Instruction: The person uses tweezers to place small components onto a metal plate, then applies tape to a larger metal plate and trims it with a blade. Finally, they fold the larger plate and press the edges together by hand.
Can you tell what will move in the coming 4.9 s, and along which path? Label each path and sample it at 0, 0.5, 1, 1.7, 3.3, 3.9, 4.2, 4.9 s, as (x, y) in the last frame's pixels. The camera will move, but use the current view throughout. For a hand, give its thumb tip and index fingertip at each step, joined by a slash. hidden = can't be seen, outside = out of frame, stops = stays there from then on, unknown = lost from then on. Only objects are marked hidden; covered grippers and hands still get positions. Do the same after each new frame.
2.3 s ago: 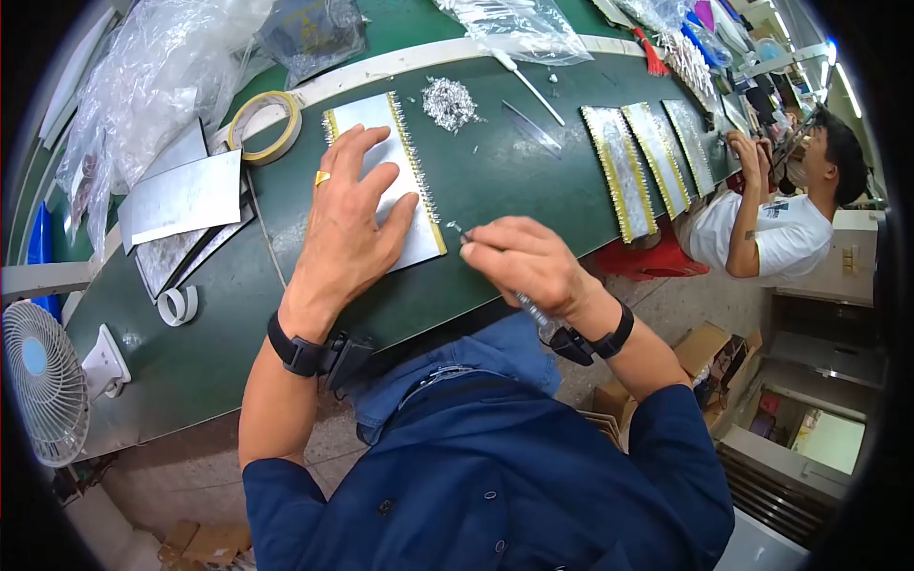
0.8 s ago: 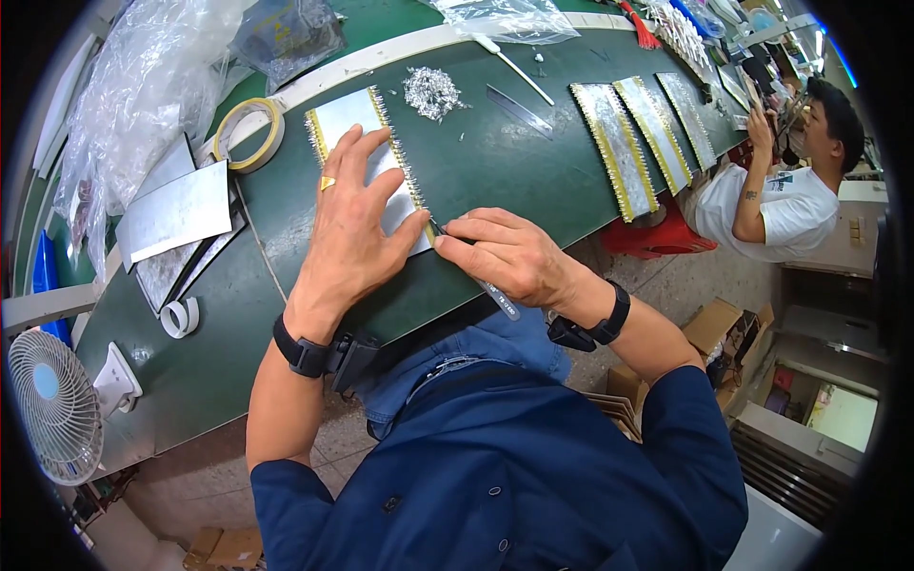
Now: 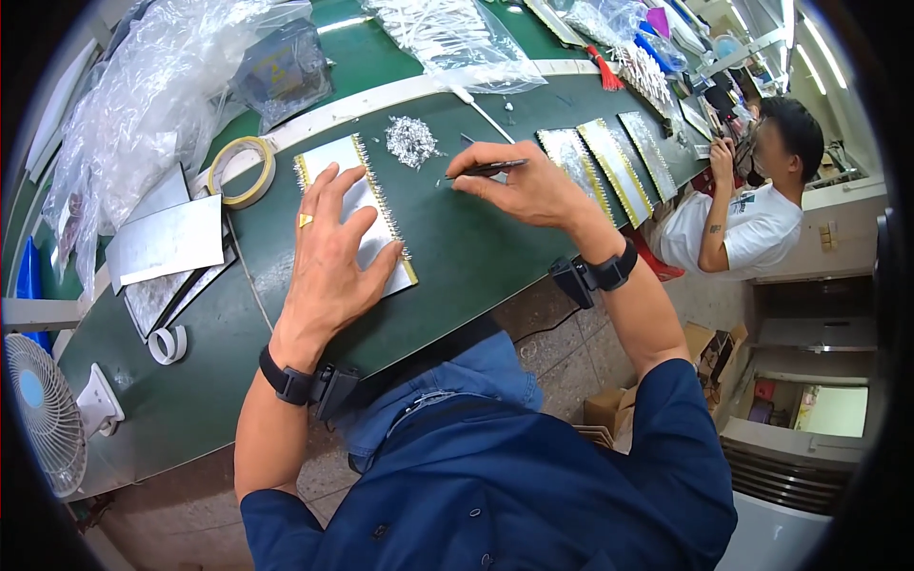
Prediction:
black tweezers: (484, 170) (467, 161) (469, 172) (454, 315) (493, 163) (462, 149) (462, 156) (466, 307)
right hand: (461, 184)/(454, 173) (453, 181)/(443, 171) (456, 187)/(446, 175) (440, 304)/(425, 285) (456, 166)/(458, 168) (429, 152)/(437, 163) (430, 165)/(435, 167) (444, 292)/(436, 280)

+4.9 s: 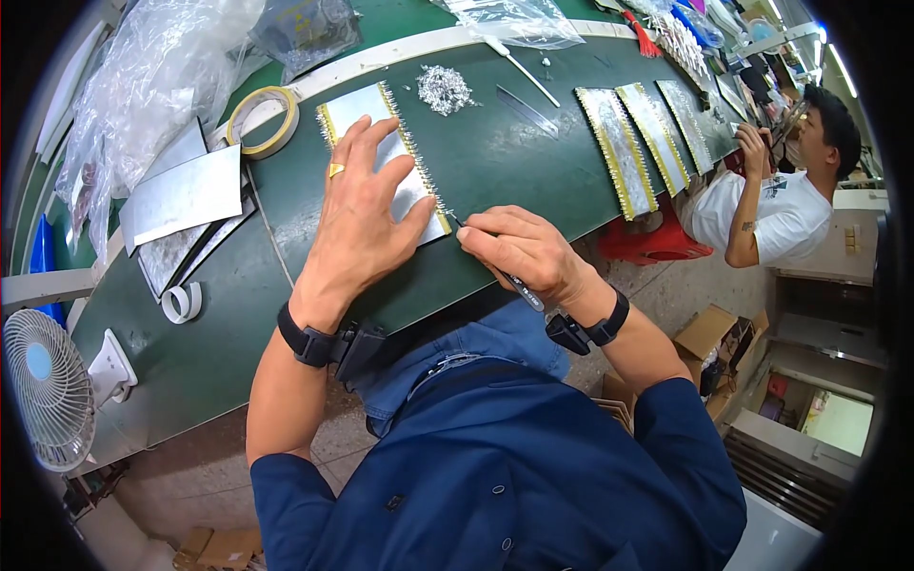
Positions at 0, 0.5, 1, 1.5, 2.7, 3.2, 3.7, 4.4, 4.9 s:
black tweezers: (498, 264) (497, 267) (493, 267) (542, 194) (524, 85) (531, 82) (524, 83) (527, 83) (523, 93)
left hand: (420, 201)/(411, 169) (422, 207)/(414, 174) (427, 212)/(417, 176) (426, 214)/(409, 188) stops
right hand: (476, 248)/(468, 233) (478, 260)/(464, 237) (477, 258)/(462, 237) (501, 190)/(502, 173) (492, 77)/(495, 98) (495, 75)/(497, 95) (488, 78)/(493, 96) (495, 76)/(495, 96) (493, 89)/(497, 108)

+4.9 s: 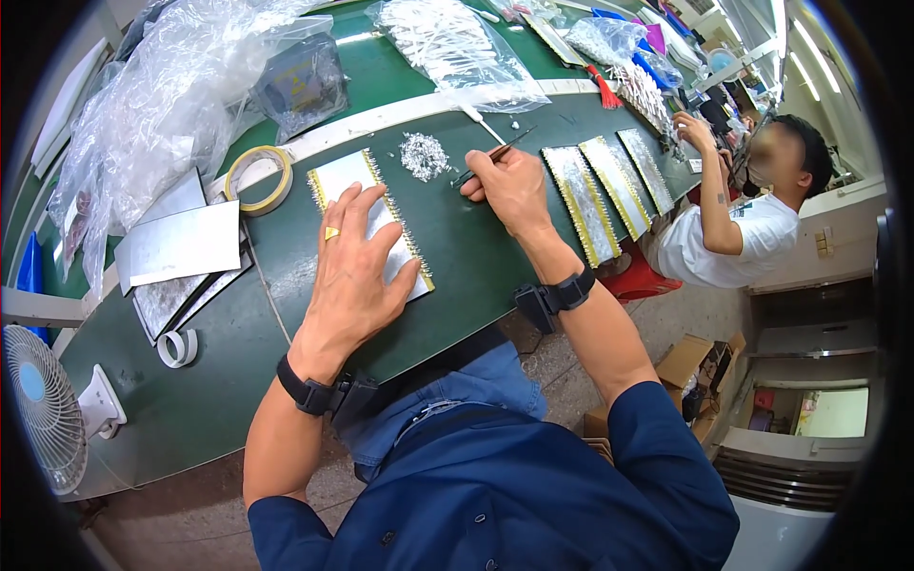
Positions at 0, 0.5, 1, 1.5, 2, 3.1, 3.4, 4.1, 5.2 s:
black tweezers: (494, 157) (502, 163) (497, 174) (517, 178) (506, 184) (492, 229) (486, 310) (480, 321) (481, 318)
right hand: (468, 154)/(471, 172) (472, 161)/(471, 175) (468, 176)/(471, 180) (482, 176)/(480, 176) (472, 186)/(471, 185) (467, 218)/(464, 206) (467, 299)/(454, 283) (466, 319)/(447, 296) (461, 310)/(450, 293)

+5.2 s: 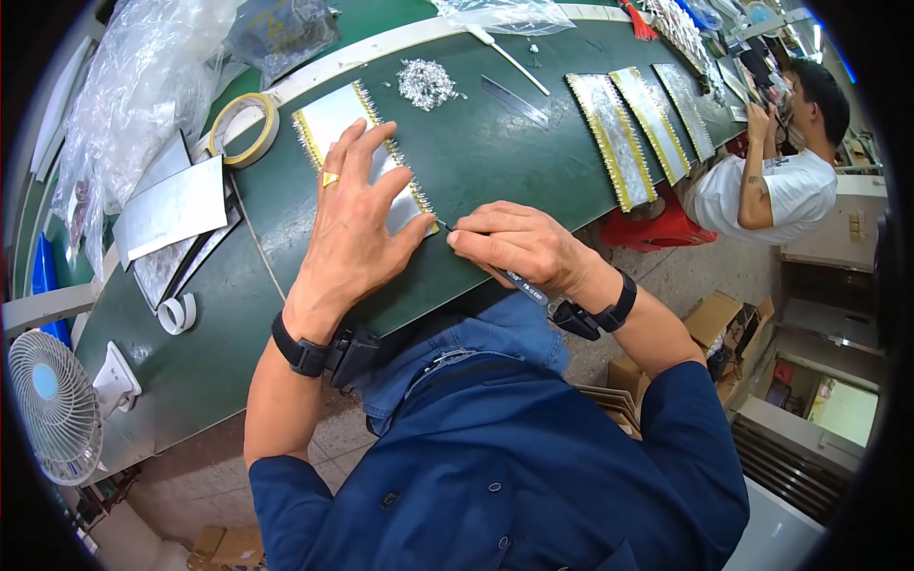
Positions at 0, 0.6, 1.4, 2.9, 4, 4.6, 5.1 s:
black tweezers: (494, 264) (538, 135) (510, 80) (496, 269) (493, 269) (546, 136) (507, 74)
right hand: (473, 253)/(458, 235) (497, 130)/(497, 121) (472, 82)/(477, 91) (477, 258)/(459, 240) (477, 263)/(456, 241) (500, 136)/(496, 133) (467, 76)/(473, 88)

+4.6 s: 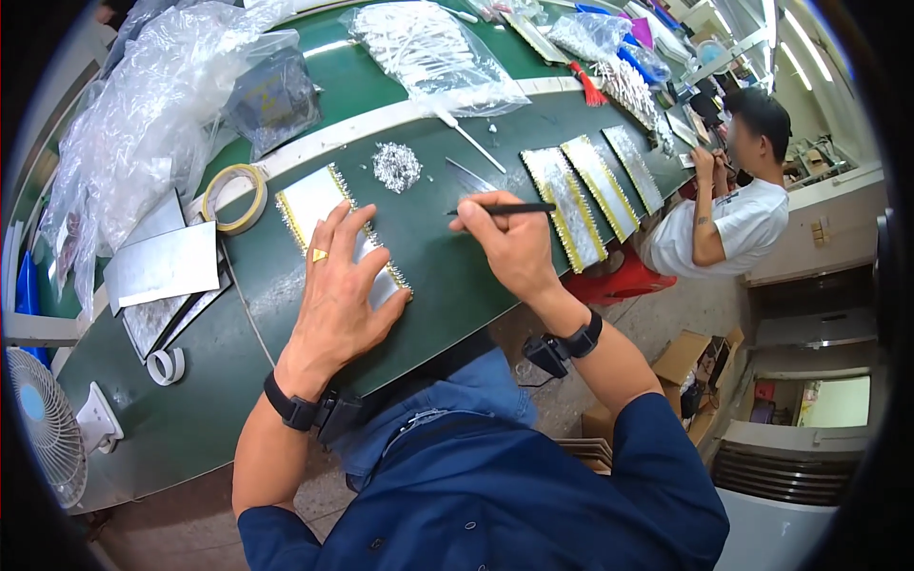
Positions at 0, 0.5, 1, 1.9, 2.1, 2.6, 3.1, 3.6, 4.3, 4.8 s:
black tweezers: (503, 210) (470, 154) (478, 169) (476, 209) (465, 214) (462, 224) (459, 220) (479, 314) (477, 326) (474, 326)
right hand: (461, 213)/(458, 209) (433, 157)/(438, 167) (437, 172)/(440, 176) (434, 212)/(434, 208) (423, 217)/(425, 214) (417, 227)/(421, 222) (415, 225)/(416, 221) (444, 302)/(436, 292) (463, 329)/(438, 308) (460, 329)/(434, 308)

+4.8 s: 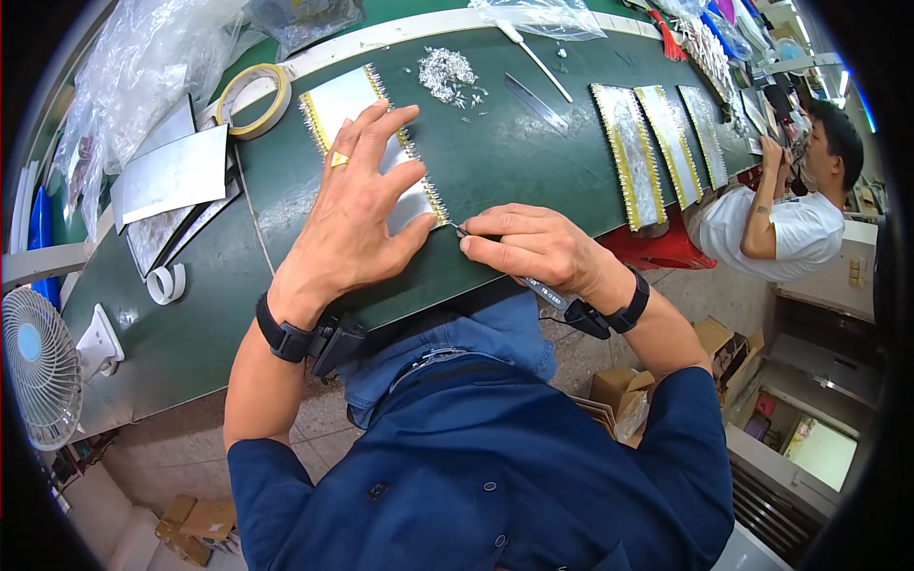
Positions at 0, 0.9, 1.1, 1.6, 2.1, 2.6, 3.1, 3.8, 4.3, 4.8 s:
metal plate with yellow taped edges: (371, 154) (371, 154) (371, 154) (371, 154) (371, 154) (371, 154) (371, 154) (371, 164) (384, 202) (392, 212)
black tweezers: (510, 267) (505, 268) (529, 240) (529, 234) (523, 211) (518, 161) (510, 159) (497, 157) stops
right hand: (494, 269)/(469, 240) (489, 263)/(470, 242) (488, 238)/(484, 220) (490, 218)/(491, 203) (493, 196)/(489, 181) (517, 151)/(505, 122) (426, 150)/(425, 109) (409, 305)/(406, 319) (422, 287)/(410, 294) (439, 272)/(424, 279)

